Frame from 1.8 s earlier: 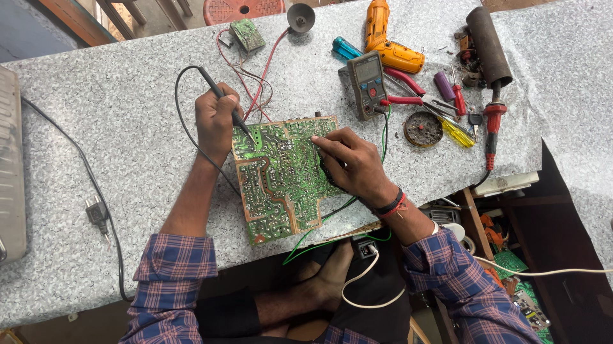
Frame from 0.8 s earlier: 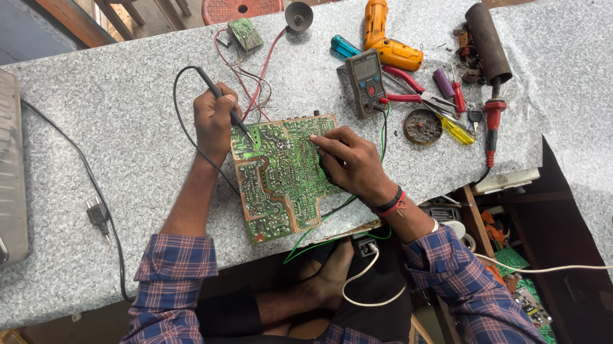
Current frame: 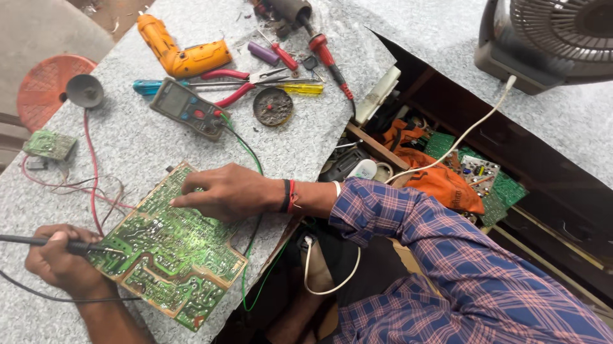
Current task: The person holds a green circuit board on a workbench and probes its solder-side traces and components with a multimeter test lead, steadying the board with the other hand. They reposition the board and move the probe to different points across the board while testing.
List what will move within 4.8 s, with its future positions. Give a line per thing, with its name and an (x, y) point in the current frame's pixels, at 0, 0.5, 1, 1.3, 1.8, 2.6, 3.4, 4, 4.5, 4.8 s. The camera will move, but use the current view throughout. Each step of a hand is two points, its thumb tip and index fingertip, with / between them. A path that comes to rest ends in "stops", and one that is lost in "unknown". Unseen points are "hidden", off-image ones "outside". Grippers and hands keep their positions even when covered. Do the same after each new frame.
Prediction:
large green circuit board: (170, 247) (169, 248) (164, 252) (163, 259) stops
left hand: (62, 238)/(75, 243) (62, 238)/(77, 244) (62, 232)/(78, 235) (60, 233)/(77, 234) (60, 233)/(76, 236) (57, 233)/(76, 234) stops
right hand: (200, 208)/(174, 206) (201, 206)/(175, 205) (204, 208)/(169, 207) (196, 211)/(167, 211) (195, 210)/(165, 212) (191, 213)/(162, 212) stops

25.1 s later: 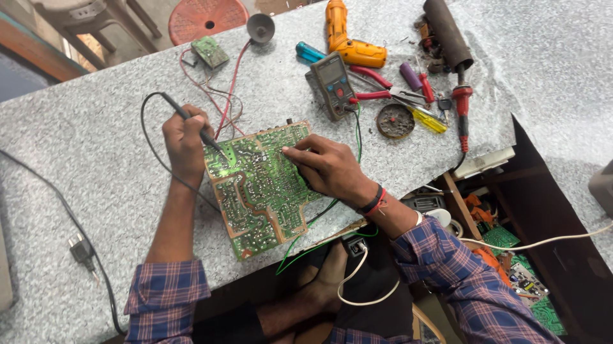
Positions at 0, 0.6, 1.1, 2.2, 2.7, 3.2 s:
right hand: (300, 164)/(283, 152) (303, 166)/(287, 153) (300, 164)/(286, 152) (315, 141)/(305, 130) (314, 141)/(305, 128) (313, 143)/(301, 132)

